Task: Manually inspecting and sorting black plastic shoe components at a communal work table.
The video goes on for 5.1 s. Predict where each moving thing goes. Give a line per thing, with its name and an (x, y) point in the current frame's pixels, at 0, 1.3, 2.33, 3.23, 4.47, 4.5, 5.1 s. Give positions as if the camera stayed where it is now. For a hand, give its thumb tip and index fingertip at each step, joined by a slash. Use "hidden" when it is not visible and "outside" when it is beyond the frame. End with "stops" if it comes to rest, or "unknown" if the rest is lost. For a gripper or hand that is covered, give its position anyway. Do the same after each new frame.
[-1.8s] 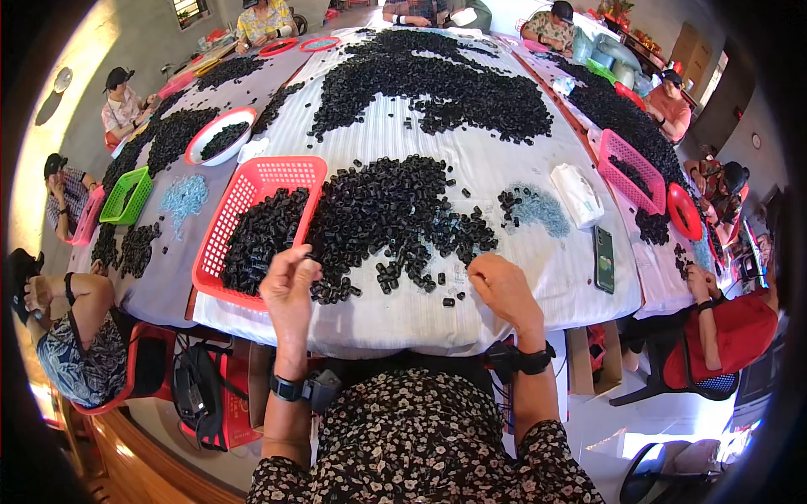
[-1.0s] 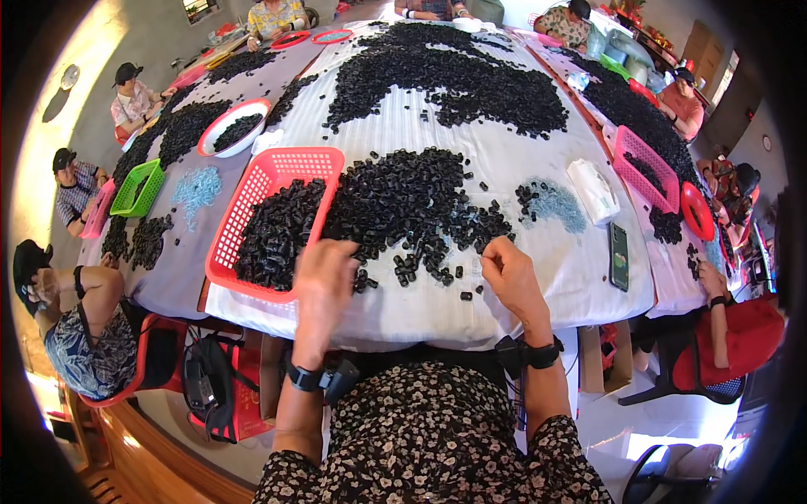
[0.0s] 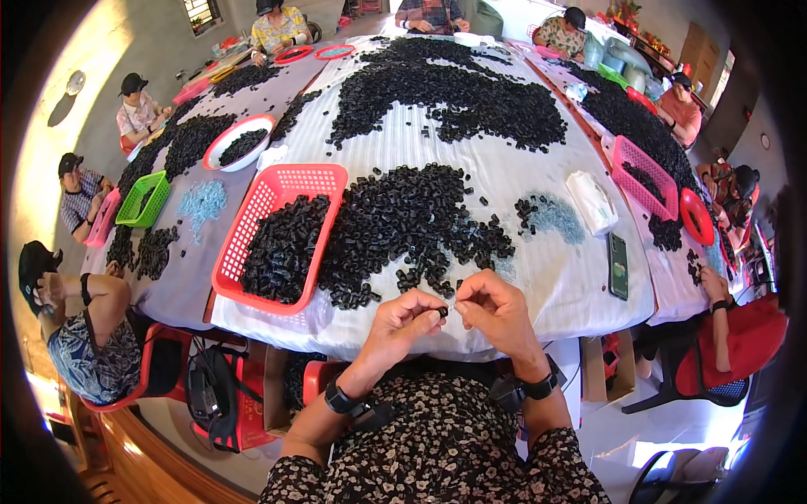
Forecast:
small black plastic piece: (443, 311) (426, 315) (443, 317) hidden (393, 280) (379, 271) hidden
left hand: (437, 312)/(443, 306) (420, 318)/(426, 312) (436, 322)/(442, 315) (432, 323)/(429, 326) (387, 285)/(391, 273) (375, 279)/(378, 267) (309, 258)/(303, 246)
right hand: (460, 306)/(460, 299) (488, 297)/(492, 290) (455, 315)/(450, 304) (434, 335)/(431, 314) (455, 302)/(461, 275) (469, 294)/(474, 272) (455, 300)/(454, 295)

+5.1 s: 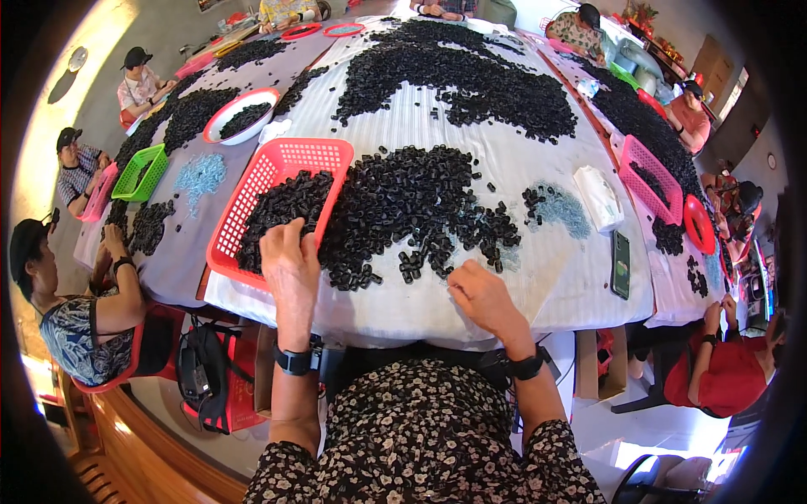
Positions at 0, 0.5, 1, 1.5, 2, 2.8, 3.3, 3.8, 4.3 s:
small black plastic piece: hidden hidden hidden (436, 299) (442, 306) (439, 312) (429, 313) (415, 282) (411, 277)
left hand: (309, 236)/(303, 224) (403, 286)/(411, 279) (411, 280)/(408, 272) (428, 299)/(430, 290) (433, 306)/(436, 297) (433, 318)/(434, 308) (426, 320)/(428, 305) (411, 288)/(412, 277) (407, 282)/(408, 273)
right hand: (457, 287)/(457, 282) (447, 284)/(450, 282) (456, 277)/(457, 271) (454, 296)/(455, 291) (457, 307)/(459, 306) (448, 314)/(452, 316) (439, 303)/(440, 321) (483, 264)/(482, 262) (472, 276)/(470, 272)

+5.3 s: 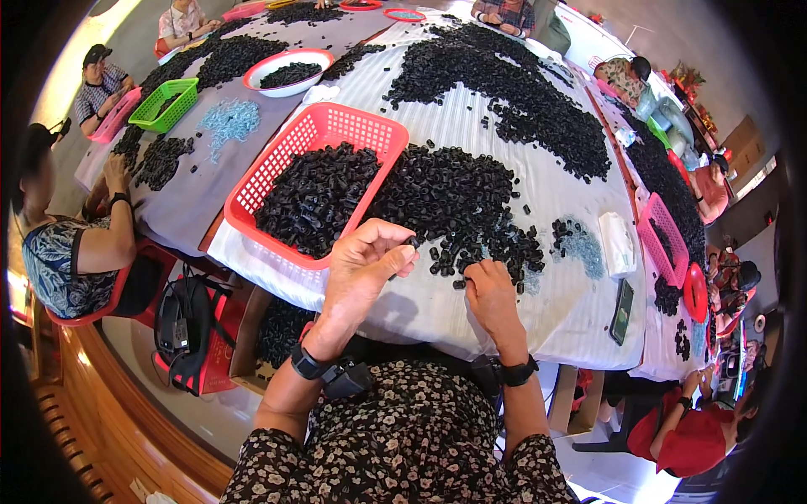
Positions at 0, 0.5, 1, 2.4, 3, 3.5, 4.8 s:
small black plastic piece: (415, 242) (455, 283) (464, 297) hidden hidden hidden hidden
left hand: (411, 250)/(411, 236) (451, 287)/(454, 278) (462, 301)/(465, 291) (457, 307)/(453, 313) (333, 207)/(331, 203) (360, 223)/(367, 208) (455, 302)/(459, 290)
right hand: (474, 281)/(471, 276) (491, 277)/(490, 261) (489, 296)/(488, 284) (450, 320)/(460, 298) (511, 294)/(511, 292) (501, 290)/(502, 287) (508, 281)/(513, 278)

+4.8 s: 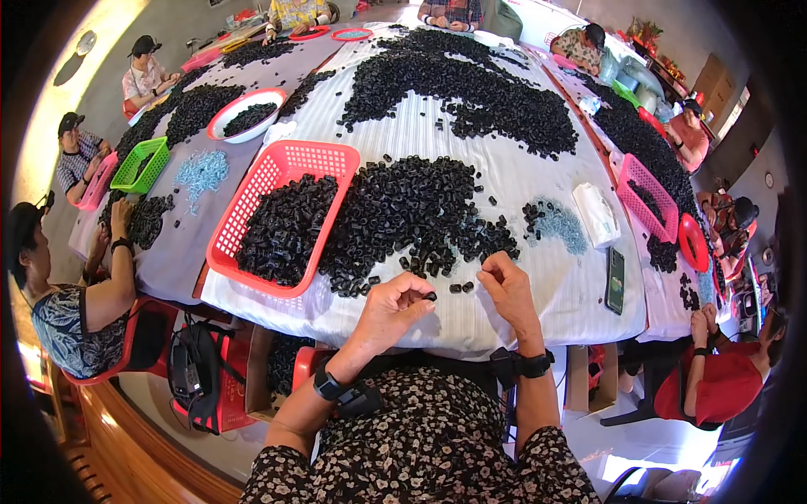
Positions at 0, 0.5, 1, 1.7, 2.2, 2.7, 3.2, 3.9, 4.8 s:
small black plastic piece: (430, 296) (433, 298) (442, 306) (446, 314) (454, 352) hidden hidden (423, 266) (432, 274)
small black plastic piece: hidden hidden hidden hidden hidden hidden hidden (461, 252) (440, 272)
left hand: (430, 304)/(431, 293) (432, 305)/(433, 295) (440, 310)/(442, 301) (441, 316)/(445, 311) (451, 348)/(456, 347) (473, 360)/(478, 353) (467, 329)/(468, 319) (420, 270)/(426, 263) (428, 278)/(431, 274)
right hand: (484, 274)/(489, 270) (489, 268)/(487, 266) (472, 289)/(472, 292) (455, 313)/(459, 309) (458, 357)/(467, 339) (443, 268)/(438, 264) (423, 255)/(422, 246) (456, 256)/(452, 247) (444, 275)/(442, 267)

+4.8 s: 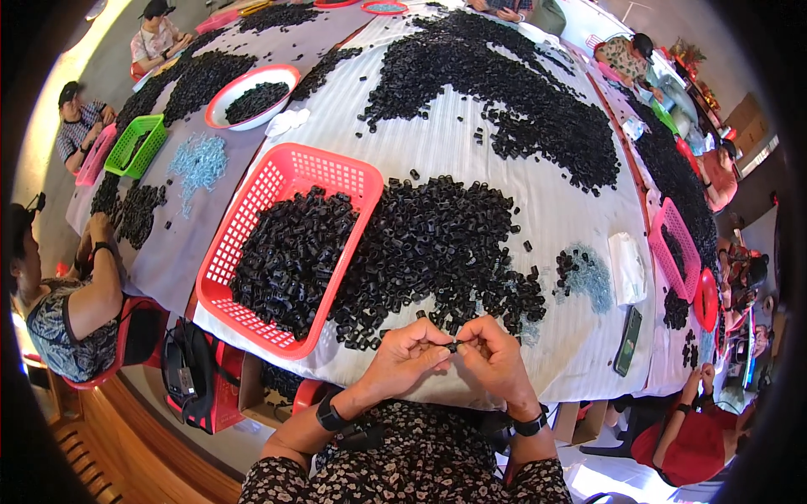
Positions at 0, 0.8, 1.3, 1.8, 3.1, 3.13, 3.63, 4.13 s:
small black plastic piece: hidden hidden hidden (466, 349) (460, 348) (462, 348) (466, 376) (471, 404)
left hand: (447, 351)/(450, 345) (441, 358)/(438, 361) (410, 328)/(408, 328) (259, 268)/(256, 262) (457, 357)/(460, 343) (459, 359)/(462, 346) (461, 379)/(464, 372) (463, 409)/(467, 402)
right hand: (464, 347)/(464, 338) (440, 369)/(443, 345) (468, 353)/(473, 340) (508, 360)/(509, 355) (486, 354)/(490, 349) (484, 354)/(488, 349) (478, 378)/(478, 374) (473, 406)/(477, 398)

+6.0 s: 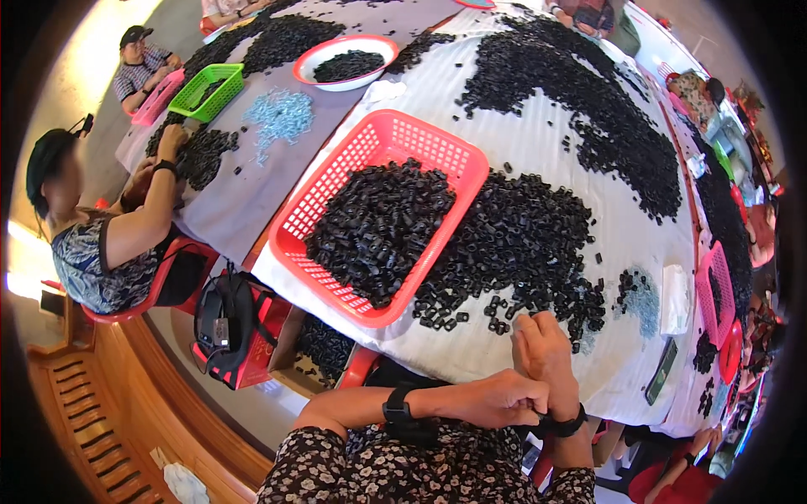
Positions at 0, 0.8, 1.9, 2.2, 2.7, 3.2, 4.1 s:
small black plastic piece: hidden hidden (536, 323) (536, 347) hidden hidden hidden
left hand: (538, 419)/(539, 410) (532, 426)/(533, 418) (516, 361)/(527, 348) (514, 353)/(519, 341) (510, 355)/(513, 349) (504, 350)/(504, 350) (404, 239)/(402, 233)
right hand: (520, 336)/(516, 319) (452, 339)/(439, 324) (543, 332)/(544, 320) (538, 353)/(540, 340) (522, 367)/(523, 349) (501, 366)/(514, 336) (553, 337)/(559, 341)

